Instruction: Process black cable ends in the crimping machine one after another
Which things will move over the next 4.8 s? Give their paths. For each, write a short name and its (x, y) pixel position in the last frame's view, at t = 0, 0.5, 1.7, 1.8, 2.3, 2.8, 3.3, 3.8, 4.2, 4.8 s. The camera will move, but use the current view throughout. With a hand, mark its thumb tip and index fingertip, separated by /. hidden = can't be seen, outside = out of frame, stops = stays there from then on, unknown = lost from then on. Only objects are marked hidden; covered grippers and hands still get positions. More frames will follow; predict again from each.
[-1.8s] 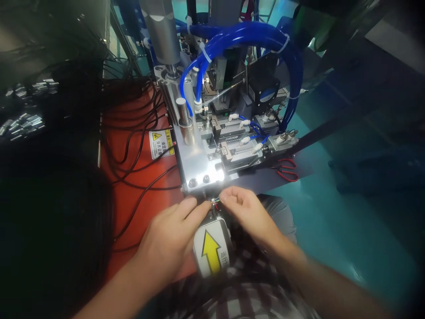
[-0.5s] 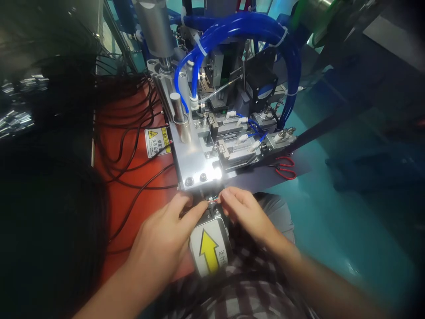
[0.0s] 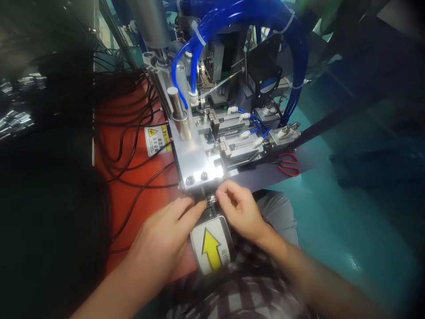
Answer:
black cable: (122, 249) (119, 251) (167, 221) (168, 219) (158, 184) (160, 186) (145, 196) stops
black cable: hidden hidden hidden hidden hidden hidden hidden (73, 295) (171, 274) (111, 266)
left hand: (188, 215)/(204, 204) (190, 219)/(205, 201) (127, 250)/(159, 228) (129, 251)/(159, 232) (125, 198)/(154, 187) (129, 201)/(154, 192) (117, 248)/(144, 236) outside (151, 279)/(162, 274) (207, 243)/(213, 234)
right hand: (218, 193)/(222, 205) (217, 190)/(223, 203) (224, 191)/(225, 204) (236, 193)/(229, 205) (252, 228)/(248, 239) (246, 235)/(246, 246) (241, 244)/(248, 257) (237, 273)/(247, 284) (236, 307)/(232, 292) (226, 237)/(227, 233)

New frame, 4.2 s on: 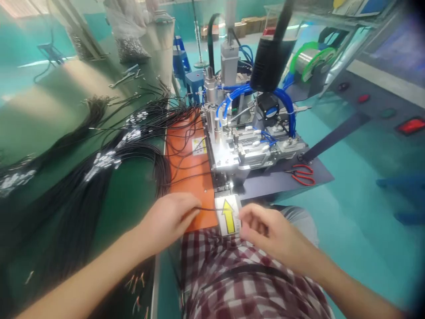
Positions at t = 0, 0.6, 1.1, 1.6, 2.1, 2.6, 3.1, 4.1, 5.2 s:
black cable: (206, 209) (180, 198) (178, 197) (177, 198) (178, 198) (179, 193) (179, 193) (175, 196) (175, 196)
left hand: (196, 209)/(200, 213) (226, 199)/(230, 198) (223, 199)/(226, 197) (223, 202)/(225, 197) (223, 205)/(226, 200) (224, 206)/(229, 202) (223, 208)/(227, 199) (223, 194)/(220, 200) (225, 200)/(221, 203)
right hand: (240, 231)/(239, 227) (238, 198)/(239, 199) (230, 196)/(231, 202) (233, 196)/(233, 198) (233, 198)/(233, 201) (232, 201)/(232, 207) (229, 199)/(231, 205) (228, 197)/(222, 193) (222, 194)/(227, 203)

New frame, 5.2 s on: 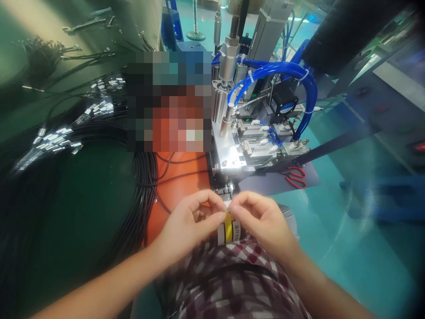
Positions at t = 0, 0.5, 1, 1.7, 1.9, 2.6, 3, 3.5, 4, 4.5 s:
left hand: (231, 213)/(225, 214) (229, 208)/(221, 215) (227, 205)/(221, 213) (218, 195)/(215, 204) (223, 201)/(215, 207) (227, 205)/(220, 211) (222, 202)/(217, 209) (223, 204)/(219, 207) (228, 210)/(223, 210) (225, 209)/(219, 218)
right hand: (228, 205)/(232, 214) (225, 212)/(227, 215) (224, 209)/(225, 213) (219, 203)/(222, 210) (222, 206)/(223, 213) (228, 206)/(227, 213) (232, 203)/(228, 204) (232, 209)/(224, 210) (229, 205)/(231, 216) (234, 210)/(235, 214)

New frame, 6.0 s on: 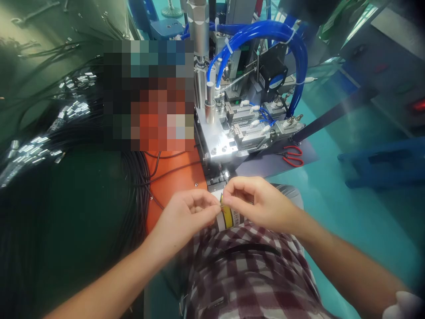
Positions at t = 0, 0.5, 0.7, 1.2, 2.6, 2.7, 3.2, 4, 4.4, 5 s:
black cable: (157, 202) (158, 203) (158, 203) (153, 198) (151, 199) (151, 200) (151, 201) (151, 202) (153, 202) (161, 194)
left hand: (223, 206)/(219, 212) (226, 212)/(222, 216) (227, 216)/(223, 220) (217, 195)/(210, 204) (216, 196)/(211, 206) (217, 195)/(211, 206) (217, 194)/(209, 205) (218, 198)/(211, 209) (219, 199)/(214, 208) (227, 188)/(223, 197)
right hand: (224, 200)/(227, 209) (225, 202)/(231, 212) (228, 202)/(232, 212) (223, 183)/(224, 195) (215, 197)/(217, 201) (215, 197)/(218, 200) (218, 193)/(217, 198) (217, 193)/(217, 198) (223, 187)/(224, 201) (228, 190)/(229, 195)

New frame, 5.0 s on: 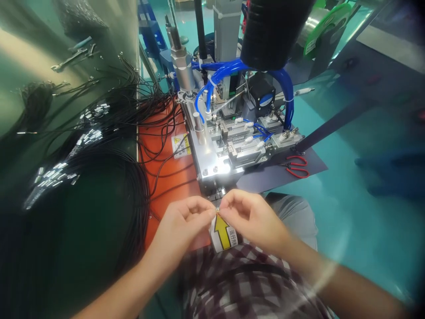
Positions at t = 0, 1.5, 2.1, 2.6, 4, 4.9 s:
black cable: (155, 217) (157, 214) (157, 214) (158, 213) (164, 206) (165, 206)
left hand: (219, 209)/(216, 218) (222, 206)/(217, 215) (221, 206)/(218, 214) (224, 206)/(222, 215) (209, 201)/(221, 191) (207, 205)/(222, 191)
right hand: (221, 210)/(222, 215) (221, 202)/(224, 212) (226, 197)/(232, 212) (223, 205)/(228, 214) (227, 187)/(231, 194) (228, 188)/(232, 196)

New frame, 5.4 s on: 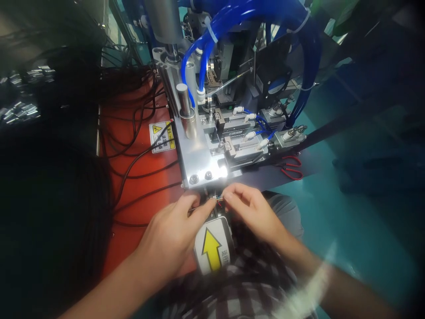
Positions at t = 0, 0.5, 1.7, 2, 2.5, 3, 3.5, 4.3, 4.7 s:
right hand: (223, 195)/(227, 206) (222, 198)/(225, 206) (220, 194)/(226, 205) (221, 193)/(225, 204) (222, 196)/(224, 205) (219, 192)/(225, 204) (218, 193)/(218, 200) (220, 193)/(221, 201) (219, 200)/(221, 209)

